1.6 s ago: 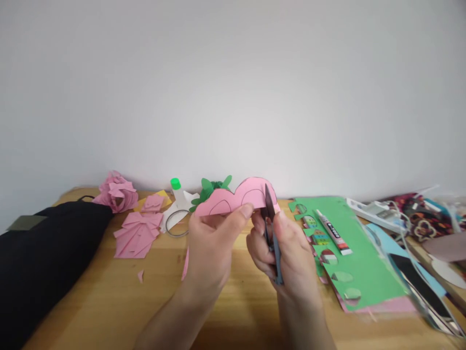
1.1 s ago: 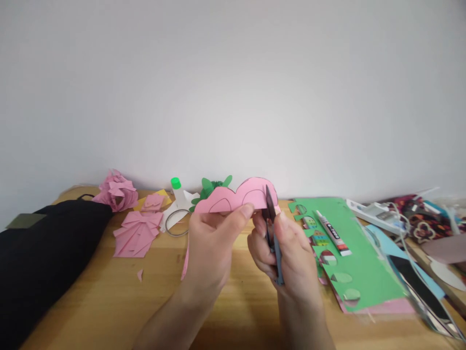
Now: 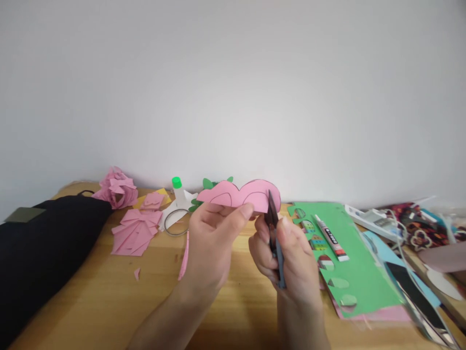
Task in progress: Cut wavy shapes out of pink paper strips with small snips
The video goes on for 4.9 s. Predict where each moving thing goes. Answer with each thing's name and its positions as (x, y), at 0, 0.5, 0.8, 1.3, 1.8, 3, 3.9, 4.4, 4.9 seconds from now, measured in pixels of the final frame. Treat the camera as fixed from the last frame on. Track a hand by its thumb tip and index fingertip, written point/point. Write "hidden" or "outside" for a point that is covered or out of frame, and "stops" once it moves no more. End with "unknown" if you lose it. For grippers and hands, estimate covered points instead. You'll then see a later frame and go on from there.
pink wavy paper strip: (240, 197) (241, 195) (241, 193) (240, 189) (240, 187) (241, 186) (240, 182) (243, 181) (246, 183)
left hand: (252, 201)/(250, 206) (251, 199)/(248, 209) (250, 198)/(243, 209) (246, 193)/(239, 208) (245, 193)/(239, 209) (245, 192)/(240, 209) (239, 190)/(236, 200) (257, 199)/(260, 208) (254, 201)/(252, 218)
right hand: (279, 217)/(263, 243) (279, 217)/(264, 244) (281, 216)/(265, 244) (278, 218)/(263, 245) (278, 217)/(264, 246) (280, 220)/(265, 249) (275, 227)/(264, 254) (279, 222)/(265, 249) (278, 221)/(268, 250)

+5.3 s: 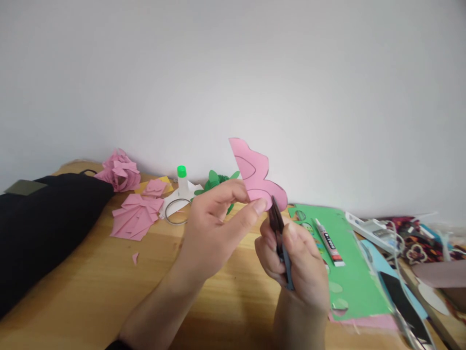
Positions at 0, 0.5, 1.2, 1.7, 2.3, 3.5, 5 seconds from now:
pink wavy paper strip: (257, 177) (259, 176) (262, 176) (262, 179) (265, 178) (271, 178) (276, 180)
left hand: (262, 198)/(255, 212) (262, 197)/(265, 207) (260, 198)/(267, 206) (260, 200)/(265, 213) stops

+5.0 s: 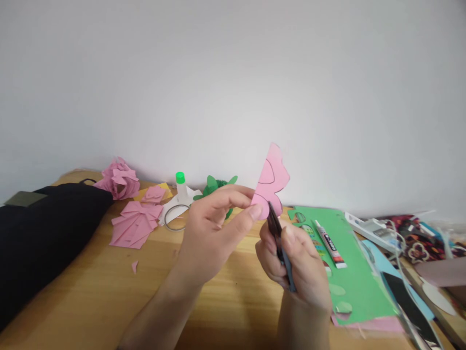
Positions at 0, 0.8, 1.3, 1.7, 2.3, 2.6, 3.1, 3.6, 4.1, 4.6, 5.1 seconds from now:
pink wavy paper strip: (270, 185) (273, 187) (274, 187) (275, 189) (278, 190) (277, 192) (279, 192) (278, 192) (279, 194) (279, 199) (280, 201)

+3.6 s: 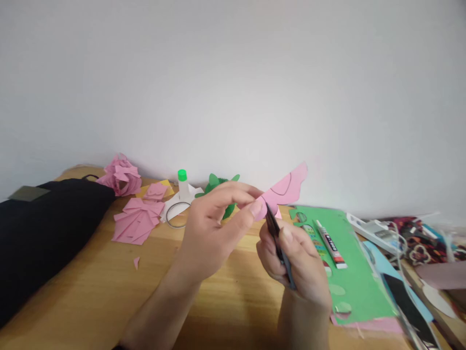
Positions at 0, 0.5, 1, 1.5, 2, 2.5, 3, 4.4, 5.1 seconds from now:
pink wavy paper strip: (282, 192) (282, 193) (283, 199) (284, 200) (283, 203) (283, 208) (282, 211) (264, 193) (263, 189)
small dark snips: (280, 244) (279, 243) (279, 244) (278, 243) (276, 244) (275, 245) (274, 245) (299, 226) (315, 242)
left hand: (260, 202)/(266, 218) (261, 204)/(266, 219) (260, 208)/(264, 223) (260, 210)/(264, 224) (258, 212)/(260, 226) (256, 213)/(257, 229) (255, 215)/(252, 230) (257, 213)/(260, 221) (255, 207)/(261, 204)
right hand: (282, 227)/(270, 254) (282, 225)/(271, 252) (280, 226)/(276, 256) (277, 227)/(277, 257) (276, 227)/(276, 258) (274, 227)/(275, 255) (273, 227)/(273, 256) (276, 221)/(275, 222) (311, 251)/(319, 255)

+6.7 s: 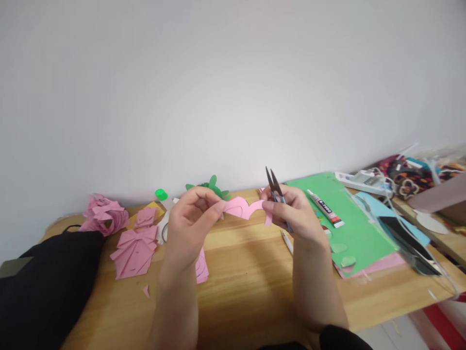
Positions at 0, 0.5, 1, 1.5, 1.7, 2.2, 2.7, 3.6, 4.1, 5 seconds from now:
pink wavy paper strip: (248, 209) (257, 200) (231, 172) (246, 183) (244, 184) (244, 184) (244, 184) (245, 184) (241, 185) (241, 186)
small dark snips: (278, 196) (293, 189) (254, 213) (257, 218) (257, 217) (256, 216) stops
left hand: (224, 201)/(219, 203) (237, 203)/(240, 197) (215, 188)/(209, 192) (232, 195)/(229, 205) (231, 195)/(228, 205) (232, 194)/(228, 205) (233, 194)/(228, 205) (232, 196)/(229, 205) (221, 189)/(231, 196) (234, 196)/(232, 206)
right hand: (259, 203)/(262, 207) (277, 182)/(271, 190) (242, 227)/(249, 230) (250, 205)/(251, 224) (249, 203)/(255, 225) (250, 202)/(256, 226) (249, 202)/(257, 225) (250, 202)/(257, 225) (249, 201)/(256, 224) (247, 203)/(251, 226)

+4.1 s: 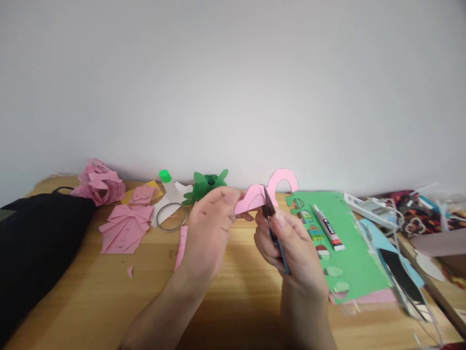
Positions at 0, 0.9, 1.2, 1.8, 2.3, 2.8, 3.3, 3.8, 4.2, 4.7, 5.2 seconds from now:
pink wavy paper strip: (268, 191) (265, 191) (265, 191) (265, 191) (267, 194) (267, 197) (268, 198) (269, 200) (269, 201) stops
left hand: (243, 190)/(252, 200) (254, 200)/(250, 211) (254, 201)/(251, 213) (254, 200)/(249, 213) (253, 201)/(249, 213) (252, 199)/(249, 208) (251, 200)/(249, 207) (249, 198)/(248, 205) (248, 197)/(247, 204) (246, 195)/(246, 203) (245, 193)/(246, 204)
right hand: (272, 210)/(271, 236) (269, 212)/(265, 237) (270, 212)/(266, 240) (270, 214)/(269, 241) (269, 214)/(264, 240) (268, 216)/(264, 241) (269, 217)/(265, 243) (268, 217)/(269, 244) (269, 218)/(268, 245) (267, 216)/(268, 242) (269, 219)/(271, 246)

